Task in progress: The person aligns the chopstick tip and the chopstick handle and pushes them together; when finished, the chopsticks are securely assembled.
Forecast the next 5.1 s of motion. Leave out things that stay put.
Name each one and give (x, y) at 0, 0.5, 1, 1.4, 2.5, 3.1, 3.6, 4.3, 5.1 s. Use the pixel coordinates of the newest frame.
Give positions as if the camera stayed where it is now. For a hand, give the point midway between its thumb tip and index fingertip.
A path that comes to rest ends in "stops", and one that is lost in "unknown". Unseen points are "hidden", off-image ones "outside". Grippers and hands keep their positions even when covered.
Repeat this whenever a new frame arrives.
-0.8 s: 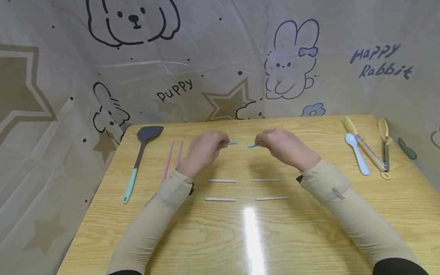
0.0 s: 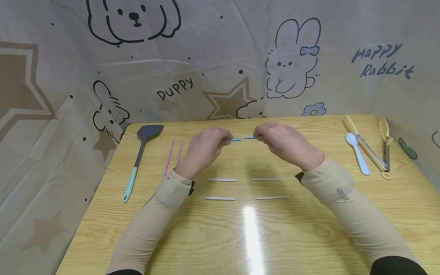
blue chopstick handle: (229, 141) (230, 141) (230, 141) (231, 140) (234, 141) (235, 142) (234, 140) (234, 145) (220, 150)
blue chopstick tip: (256, 137) (254, 138) (252, 140) (251, 140) (251, 141) (250, 142) (248, 140) (246, 142) (232, 138)
left hand: (231, 142) (232, 141) (232, 141) (232, 141) (233, 142) (232, 143) (231, 142) (233, 147) (219, 151)
right hand: (257, 139) (255, 140) (254, 141) (254, 141) (254, 141) (253, 142) (252, 142) (251, 143) (241, 146)

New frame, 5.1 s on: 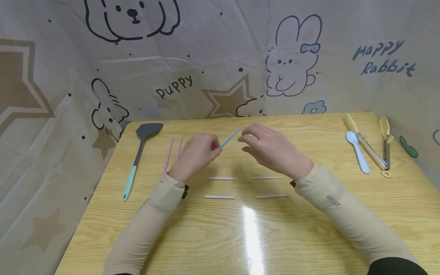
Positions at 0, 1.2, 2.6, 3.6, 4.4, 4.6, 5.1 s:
blue chopstick handle: (219, 148) (201, 168) (200, 167) (201, 162) stops
blue chopstick tip: (232, 136) (204, 146) stops
white chopstick handle: (222, 179) (222, 179) (222, 179) (226, 179) (226, 179) (226, 179) (226, 166)
white chopstick tip: (267, 178) (267, 178) (262, 177) (259, 171) (261, 160) (261, 158) (260, 153)
left hand: (219, 150) (200, 156) (200, 155) (227, 173) (226, 179) (226, 178) (225, 166)
right hand: (241, 145) (257, 166) (259, 176) (260, 169) (261, 160) (261, 159) (260, 154)

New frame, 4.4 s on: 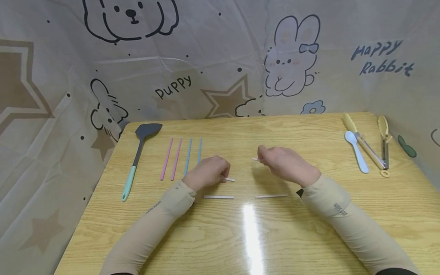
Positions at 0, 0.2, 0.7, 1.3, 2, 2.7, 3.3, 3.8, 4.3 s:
white chopstick handle: (225, 179) (225, 179) (225, 166) (222, 149) (227, 144) (229, 146) (230, 148) stops
white chopstick tip: (260, 160) (259, 158) (259, 153) (256, 149) (251, 143) (248, 145) stops
left hand: (225, 179) (225, 178) (224, 166) (224, 151) (229, 146) (229, 147) stops
right hand: (260, 160) (260, 159) (259, 154) (256, 151) (250, 146) (248, 146) stops

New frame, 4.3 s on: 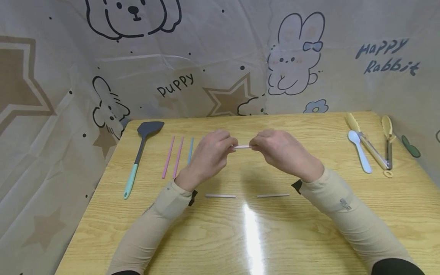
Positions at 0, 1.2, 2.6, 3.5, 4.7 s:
white chopstick handle: (236, 147) (238, 154) (217, 165) (212, 165) (212, 165)
white chopstick tip: (250, 147) (244, 153) (222, 139) (213, 142) (213, 143)
left hand: (234, 147) (239, 157) (219, 155) (210, 157) (215, 157)
right hand: (251, 148) (248, 152) (258, 185) (268, 196) (265, 190)

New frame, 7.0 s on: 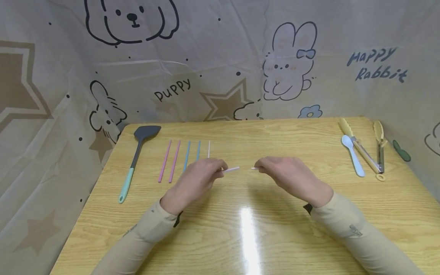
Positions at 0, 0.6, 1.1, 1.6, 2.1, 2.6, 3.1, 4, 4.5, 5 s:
white chopstick tip: (258, 169) (251, 165) (250, 167) (248, 167) (247, 169) (244, 168) (244, 168) (240, 162) (228, 143) (224, 143)
left hand: (225, 171) (228, 168) (229, 169) (229, 170) (227, 170) (226, 169) (226, 168) (235, 167) (222, 160) (220, 160)
right hand: (255, 170) (250, 166) (251, 168) (251, 169) (250, 169) (247, 169) (248, 167) (241, 160) (242, 161) (243, 165)

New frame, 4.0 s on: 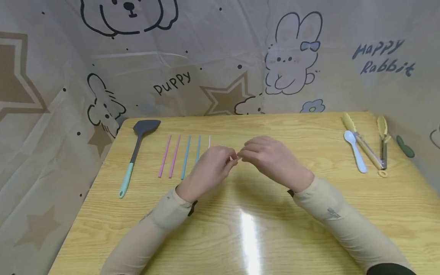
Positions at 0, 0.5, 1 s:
white chopstick handle: (232, 160) (217, 168) (221, 165)
white chopstick tip: (241, 157) (228, 138) (225, 138)
left hand: (235, 163) (222, 156) (220, 155)

